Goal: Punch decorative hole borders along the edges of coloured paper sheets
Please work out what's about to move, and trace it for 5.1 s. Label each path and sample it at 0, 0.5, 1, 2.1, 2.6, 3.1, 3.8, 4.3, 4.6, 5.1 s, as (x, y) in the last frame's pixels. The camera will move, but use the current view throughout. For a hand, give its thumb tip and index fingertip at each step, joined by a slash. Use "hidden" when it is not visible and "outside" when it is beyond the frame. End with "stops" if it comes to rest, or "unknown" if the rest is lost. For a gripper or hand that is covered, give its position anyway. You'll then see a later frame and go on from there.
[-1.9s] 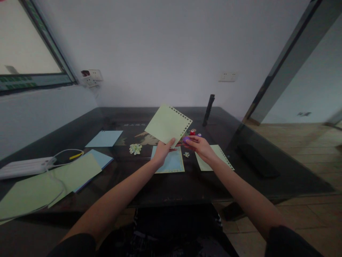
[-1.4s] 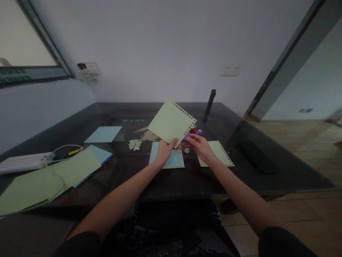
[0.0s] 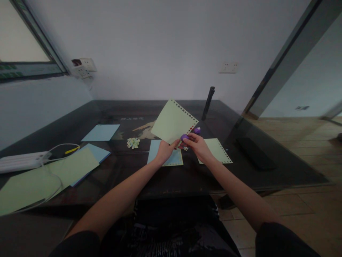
right hand: (183, 139)/(185, 137) (183, 139)/(184, 137) (183, 139)/(184, 137) (184, 139)/(185, 138) (184, 139)/(185, 138) (185, 139)/(186, 138) (187, 139)/(186, 138) (187, 138)/(187, 136) (190, 136)/(188, 136) (192, 132)/(189, 139)

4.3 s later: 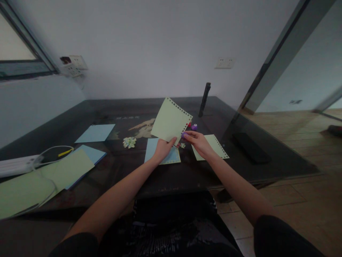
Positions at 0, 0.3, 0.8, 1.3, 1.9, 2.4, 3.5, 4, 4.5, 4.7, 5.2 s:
light green paper sheet with punched border: (171, 121) (167, 120) (167, 119) (168, 119) (168, 120) (172, 118) (170, 120) (173, 122) (185, 131) (186, 135) (187, 134)
left hand: (176, 138)/(178, 139) (173, 136)/(174, 139) (173, 136)/(174, 138) (173, 136)/(175, 141) (173, 136)/(174, 139) (170, 135)/(169, 139) (170, 135)/(169, 137) (171, 136)/(170, 139) (177, 144)/(177, 142) (174, 139)/(174, 140) (173, 136)/(168, 132)
right hand: (184, 135)/(183, 133) (187, 133)/(185, 133) (189, 129)/(186, 136) (185, 135)/(186, 139) (185, 137)/(184, 133) (187, 139)/(186, 133) (187, 127)/(186, 125) (189, 127)/(187, 126) (195, 131)/(196, 131) (196, 133)/(197, 133) (198, 133)/(199, 130)

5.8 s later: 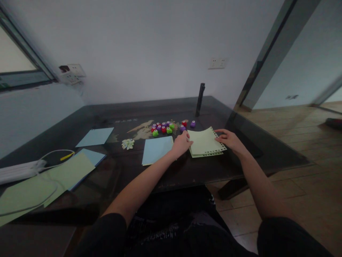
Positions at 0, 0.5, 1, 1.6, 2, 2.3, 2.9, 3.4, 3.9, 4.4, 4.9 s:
light blue paper sheet with punched border: (158, 150) (158, 150) (158, 150) (158, 150) (158, 150) (158, 150) (158, 150) (155, 147) (154, 144) (159, 126) (158, 115)
left hand: (192, 142)/(190, 139) (190, 146)/(190, 142) (190, 145)/(190, 143) (191, 148)/(191, 144) (189, 142)/(190, 138) (155, 139)/(156, 137) (156, 146)/(155, 138) (156, 147)/(153, 138) (154, 140)/(152, 134) (157, 137)/(156, 136) (156, 134)/(156, 137)
right hand: (215, 139)/(214, 132) (213, 142)/(213, 134) (213, 142)/(212, 135) (213, 143)/(212, 137) (212, 137)/(211, 135) (183, 135)/(181, 133) (168, 144)/(168, 137) (169, 144)/(168, 138) (170, 139)/(172, 138) (176, 127)/(178, 126) (174, 127)/(173, 126)

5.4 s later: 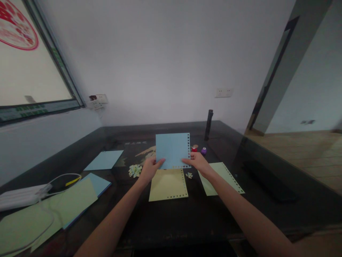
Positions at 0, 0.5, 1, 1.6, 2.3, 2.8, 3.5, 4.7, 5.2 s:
light blue paper sheet with punched border: (173, 151) (173, 151) (174, 151) (189, 142) (199, 143) (196, 146) (196, 147) (191, 149) (192, 149)
small red craft punch: (161, 157) (161, 157) (161, 157) (161, 157) (159, 154) (158, 154) (178, 165) stops
left hand: (165, 160)/(164, 162) (166, 160)/(165, 163) (166, 160)/(166, 163) (160, 156)/(162, 159) (162, 156)/(162, 152) (161, 156)/(160, 152) (183, 167)/(182, 161) (184, 165)/(183, 164) (182, 164)/(181, 164)
right hand: (181, 161)/(181, 158) (181, 160)/(181, 158) (180, 160)/(181, 158) (194, 153)/(194, 152) (199, 154)/(200, 154) (196, 158)/(198, 156) (195, 158)/(196, 156) (192, 160)/(192, 159) (191, 162)/(191, 161)

